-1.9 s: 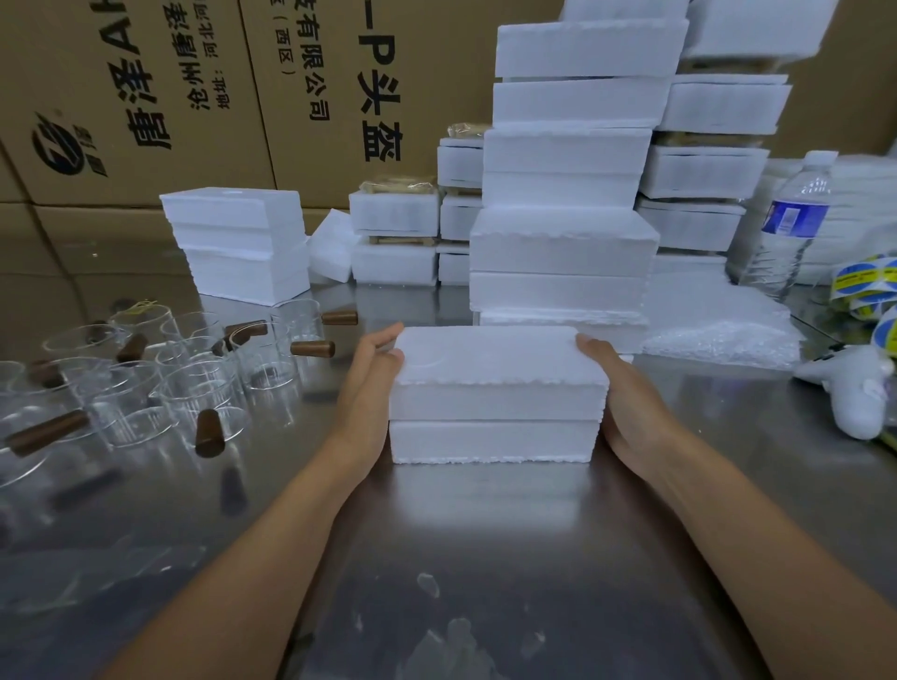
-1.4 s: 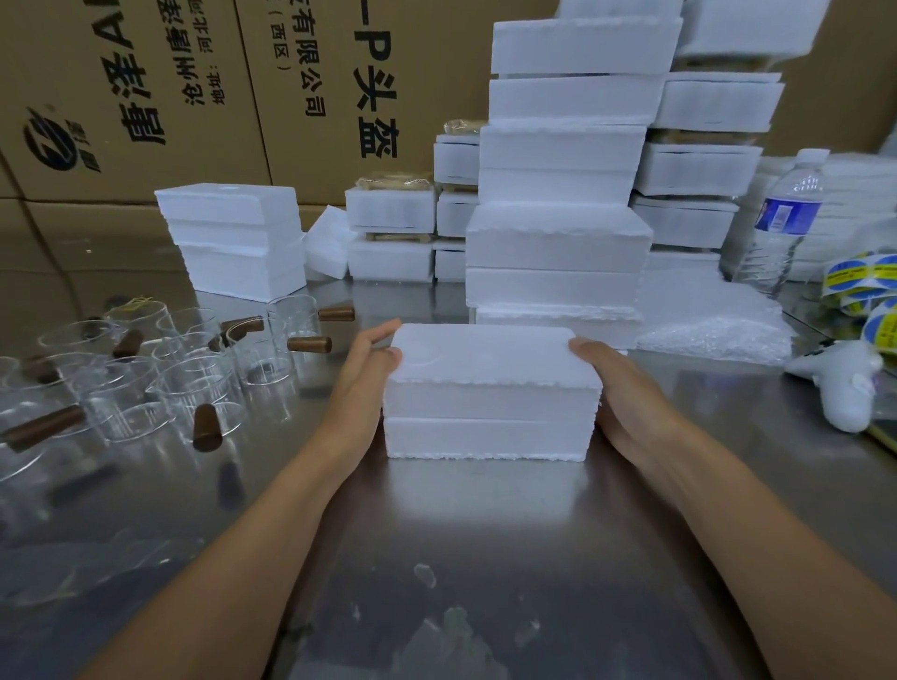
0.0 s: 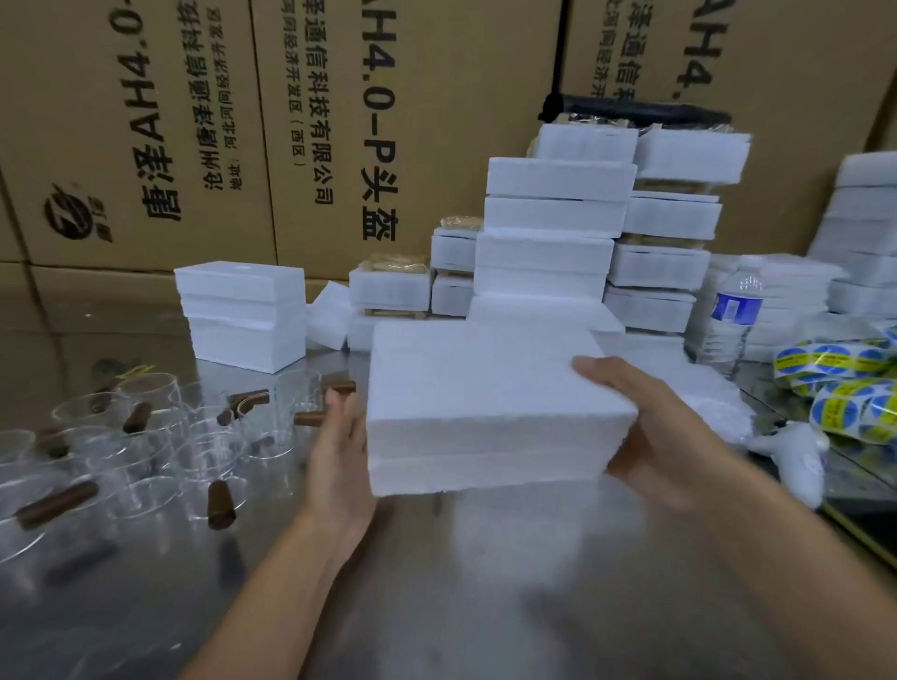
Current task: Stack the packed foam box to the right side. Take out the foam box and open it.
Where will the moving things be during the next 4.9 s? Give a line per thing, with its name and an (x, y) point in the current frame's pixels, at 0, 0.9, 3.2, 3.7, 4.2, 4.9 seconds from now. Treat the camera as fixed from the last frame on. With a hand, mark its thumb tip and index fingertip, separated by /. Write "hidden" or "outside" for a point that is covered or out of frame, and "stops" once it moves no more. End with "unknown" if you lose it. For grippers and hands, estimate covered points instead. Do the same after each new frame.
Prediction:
closed white foam box: (493, 407) (548, 264) (552, 278) stops
white foam box lid: (240, 280) (240, 280) hidden hidden hidden (527, 453)
white foam box base: (242, 310) (242, 310) hidden hidden hidden (517, 514)
left hand: (339, 389)/(389, 379) (447, 458)/(448, 448) unknown
right hand: (579, 374)/(545, 375) (585, 226)/(597, 253) unknown

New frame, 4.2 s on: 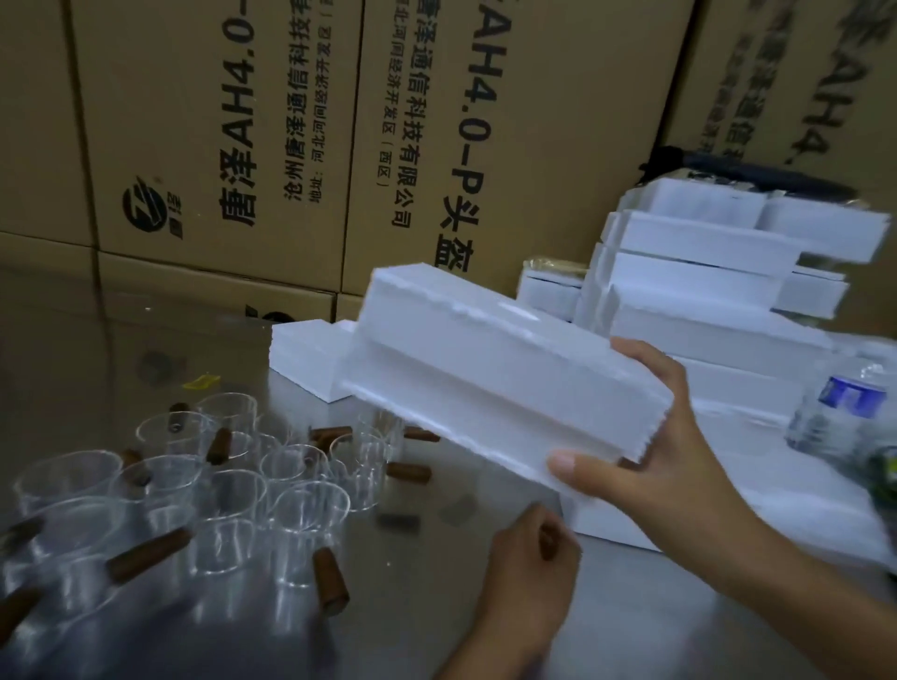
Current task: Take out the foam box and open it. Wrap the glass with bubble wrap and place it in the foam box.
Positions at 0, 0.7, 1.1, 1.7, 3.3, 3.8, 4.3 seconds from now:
white foam box lid: hidden (715, 588) (728, 598) (593, 485) (542, 579) (532, 570) (524, 561)
white foam box base: hidden (702, 665) outside (744, 653) (797, 638) stops
glass cup with wooden handle: (357, 470) (357, 470) (357, 470) (357, 470) (357, 470) (358, 471) (442, 397)

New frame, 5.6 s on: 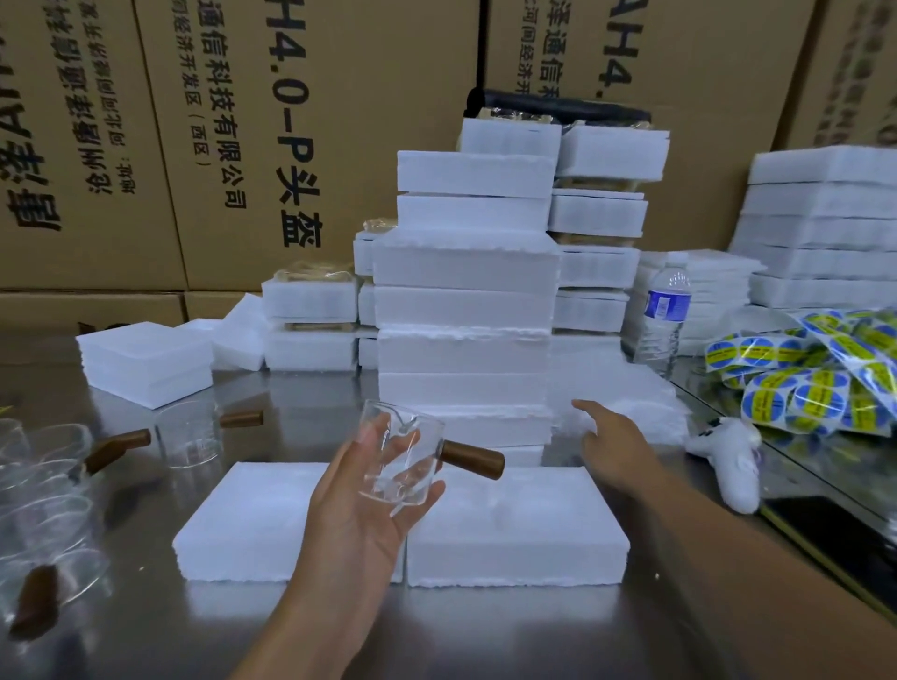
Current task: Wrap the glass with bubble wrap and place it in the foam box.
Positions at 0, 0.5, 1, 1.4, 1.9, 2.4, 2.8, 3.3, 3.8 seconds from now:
glass cup with wooden handle: (402, 454) (403, 455) (385, 452) (356, 448) (277, 436) (348, 439) (421, 464) (504, 381) (525, 364)
bubble wrap sheet: (617, 400) (616, 406) (593, 380) (527, 342) (433, 463) (437, 531) (437, 531) (401, 507) (411, 512)
left hand: (379, 432)/(406, 418) (380, 437)/(406, 420) (361, 422)/(401, 409) (321, 412)/(367, 418) (230, 415)/(276, 394) (328, 426)/(353, 388) (431, 456)/(428, 397) (499, 526)/(484, 497) (443, 473)/(441, 490)
right hand: (591, 436)/(572, 402) (567, 434)/(575, 428) (644, 340)/(632, 358) (542, 365)/(518, 363) (392, 531)/(385, 528) (474, 463)/(505, 381) (481, 473)/(467, 459) (547, 416)/(532, 405) (554, 401)/(542, 402)

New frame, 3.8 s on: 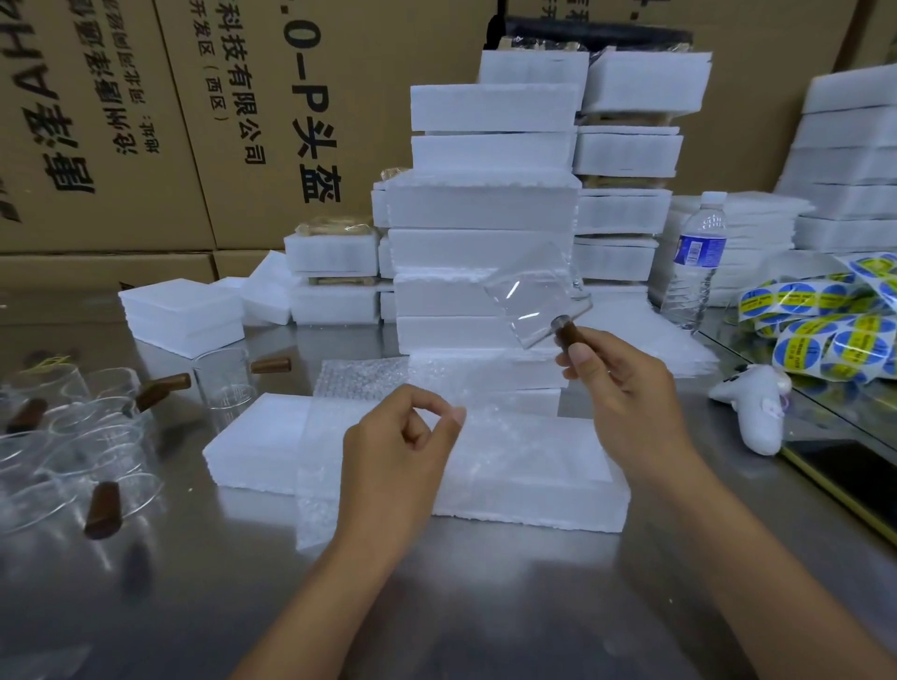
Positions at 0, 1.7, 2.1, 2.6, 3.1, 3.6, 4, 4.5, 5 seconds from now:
glass cup with wooden handle: (537, 297) (464, 335) (456, 361) (444, 395) (362, 383) (454, 431) (388, 385) (419, 387) (466, 415)
bubble wrap sheet: (428, 442) (468, 359) (501, 395) (499, 433) (429, 368) (515, 414) (427, 318) (455, 328) (480, 356)
left hand: (458, 407)/(455, 421) (387, 340)/(330, 315) (403, 366)/(433, 375) (423, 366)/(468, 373) (342, 359)/(393, 349) (454, 427)/(470, 381) (359, 354)/(381, 331) (445, 382)/(399, 352) (508, 446)/(458, 415)
right hand: (568, 338)/(555, 338) (489, 426)/(491, 424) unknown

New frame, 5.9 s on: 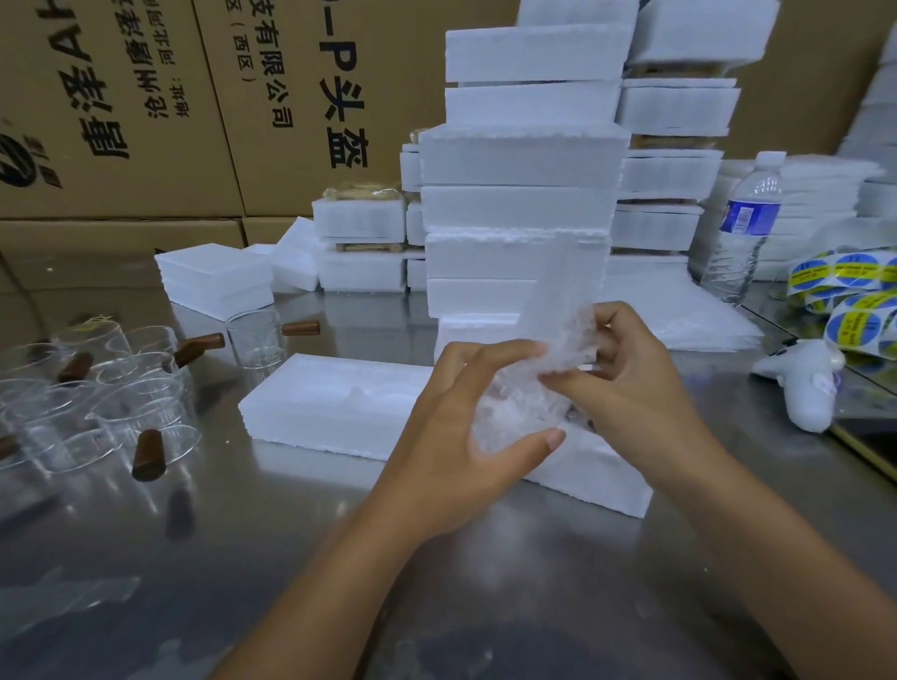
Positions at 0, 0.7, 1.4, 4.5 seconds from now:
white foam box lid: (334, 405) (334, 405) (334, 405) (496, 282)
glass cup with wooden handle: (519, 404) (500, 391) (501, 388) (493, 395)
bubble wrap sheet: (535, 365) (500, 381) (513, 380) (503, 393)
left hand: (566, 431)/(552, 341) (566, 428)/(511, 320) (544, 406)/(488, 381) (390, 291)/(393, 255)
right hand: (526, 366)/(550, 328) (518, 358)/(504, 391) (569, 310)/(559, 321) (677, 263)/(614, 262)

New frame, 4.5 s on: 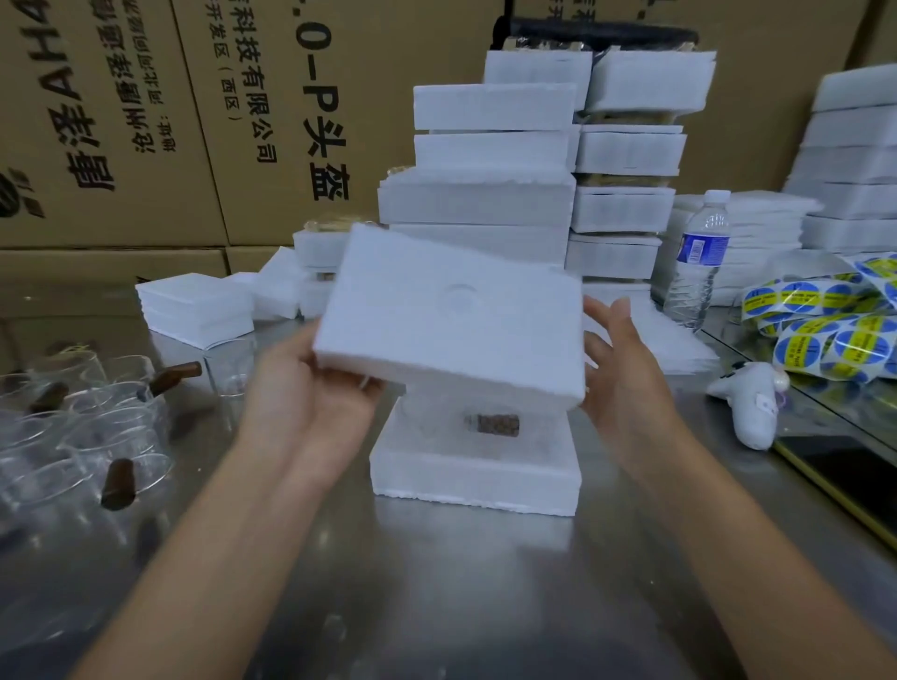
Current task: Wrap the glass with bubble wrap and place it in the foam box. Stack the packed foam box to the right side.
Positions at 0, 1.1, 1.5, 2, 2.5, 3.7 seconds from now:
white foam box lid: (451, 315) (479, 403) (480, 411) (484, 418) (487, 418) (412, 402)
white foam box base: (476, 460) (471, 479) (472, 480) (475, 487) (476, 492) (405, 475)
left hand: (355, 323)/(357, 291) (385, 376)/(401, 360) (388, 384)/(403, 386) (382, 392)/(408, 365) (360, 371)/(404, 360) (281, 384)/(315, 360)
right hand: (611, 297)/(564, 295) (537, 367)/(538, 385) (537, 380)/(549, 396) (535, 377)/(533, 392) (535, 383)/(531, 396) (479, 409)/(466, 383)

